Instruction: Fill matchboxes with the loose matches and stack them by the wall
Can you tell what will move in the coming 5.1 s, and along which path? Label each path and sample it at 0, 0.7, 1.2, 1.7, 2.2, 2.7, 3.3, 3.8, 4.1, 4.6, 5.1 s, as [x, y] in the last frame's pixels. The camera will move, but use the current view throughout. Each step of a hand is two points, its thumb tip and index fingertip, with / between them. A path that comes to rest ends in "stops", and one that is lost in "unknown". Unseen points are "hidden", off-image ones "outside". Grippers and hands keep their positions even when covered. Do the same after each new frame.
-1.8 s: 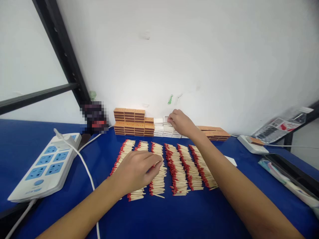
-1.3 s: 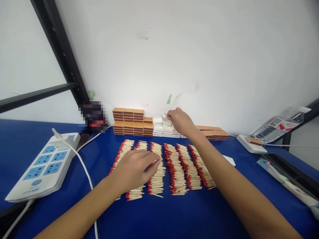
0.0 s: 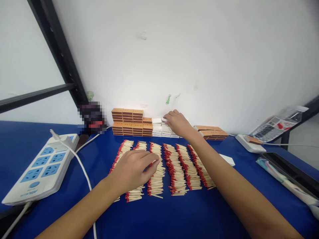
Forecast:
white matchbox tray: [228, 160] [228, 160] [228, 160] [228, 160] [228, 160] [228, 160] [228, 160] [228, 160] [228, 160] [228, 159] [191, 142]
right hand: [166, 122]/[164, 120] [168, 121]/[167, 125] [169, 120]/[167, 124] [163, 120]/[161, 120] [159, 122]/[158, 123] [159, 121]/[157, 121] [151, 127]/[154, 128] [151, 126]/[154, 127] [177, 115]/[178, 119] [224, 162]/[219, 154] [192, 141]/[193, 142]

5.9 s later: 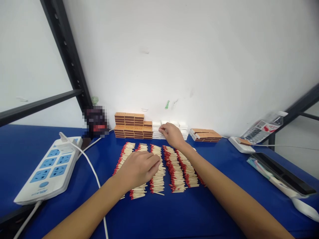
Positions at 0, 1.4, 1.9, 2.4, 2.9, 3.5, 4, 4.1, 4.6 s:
left hand: [158, 161]/[158, 164] [122, 133]/[111, 122] [124, 134]/[114, 122] [124, 134]/[114, 121] [134, 134]/[134, 126] [138, 139]/[139, 133] stops
right hand: [161, 129]/[160, 132] [156, 133]/[154, 132] [155, 135]/[152, 134] [160, 129]/[157, 130] [208, 131]/[211, 131] [194, 138]/[193, 129] [191, 139]/[194, 130] stops

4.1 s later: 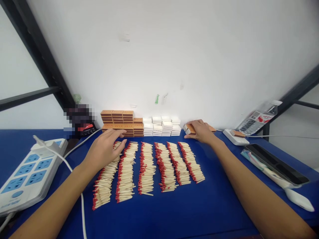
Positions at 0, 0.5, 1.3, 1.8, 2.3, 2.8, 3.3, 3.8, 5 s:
orange matchbox sleeve: hidden [191, 128] [208, 148] [208, 149] [194, 145] [148, 155] [148, 154] [147, 151] [169, 136]
white matchbox tray: hidden hidden hidden hidden hidden hidden [139, 155] [135, 151] [103, 143]
small bunch of red-tipped matches: hidden hidden hidden hidden hidden hidden hidden [135, 151] [103, 143]
left hand: [125, 140]/[126, 133] [124, 140]/[125, 133] [127, 141]/[128, 135] [128, 142]/[130, 137] [137, 151]/[138, 146] [145, 161]/[146, 150] [147, 162]/[146, 149] [139, 159]/[137, 146] [105, 149]/[102, 142]
right hand: [184, 135]/[187, 126] [182, 136]/[187, 127] [204, 155]/[204, 137] [207, 156]/[212, 148] [194, 152]/[198, 146] [149, 163]/[153, 148] [150, 163]/[155, 157] [156, 151]/[162, 156] [171, 134]/[177, 142]

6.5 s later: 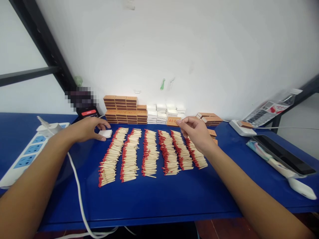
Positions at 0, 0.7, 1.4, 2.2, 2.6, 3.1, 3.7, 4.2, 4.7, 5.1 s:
white matchbox tray: [105, 133] [103, 124] [108, 127] [112, 124] [112, 124] [110, 125] [107, 122] stops
left hand: [107, 138]/[109, 129] [108, 126]/[106, 122] [110, 125]/[110, 126] [110, 125]/[111, 126] [110, 126]/[110, 127] [108, 128]/[107, 127] [108, 125]/[105, 125] [107, 129]/[102, 126] [107, 124]/[103, 124] [107, 127]/[104, 124]

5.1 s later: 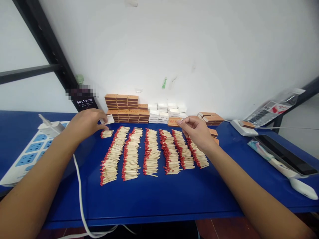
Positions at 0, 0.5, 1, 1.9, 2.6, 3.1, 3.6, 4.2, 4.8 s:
left hand: [108, 126]/[105, 123] [104, 122]/[104, 124] [101, 123]/[103, 123] [99, 120]/[105, 123] [108, 126]/[110, 126] [109, 127]/[111, 128] [110, 126]/[113, 127] [114, 128]/[113, 128] [115, 124]/[112, 125]

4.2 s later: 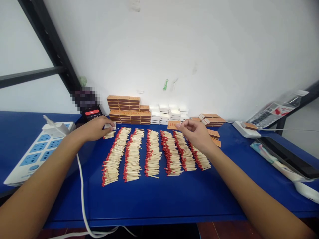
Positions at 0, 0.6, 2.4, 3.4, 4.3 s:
left hand: [115, 129]/[114, 129] [117, 125]/[114, 126] [110, 123]/[102, 132] [110, 126]/[101, 133] [104, 139]/[99, 135]

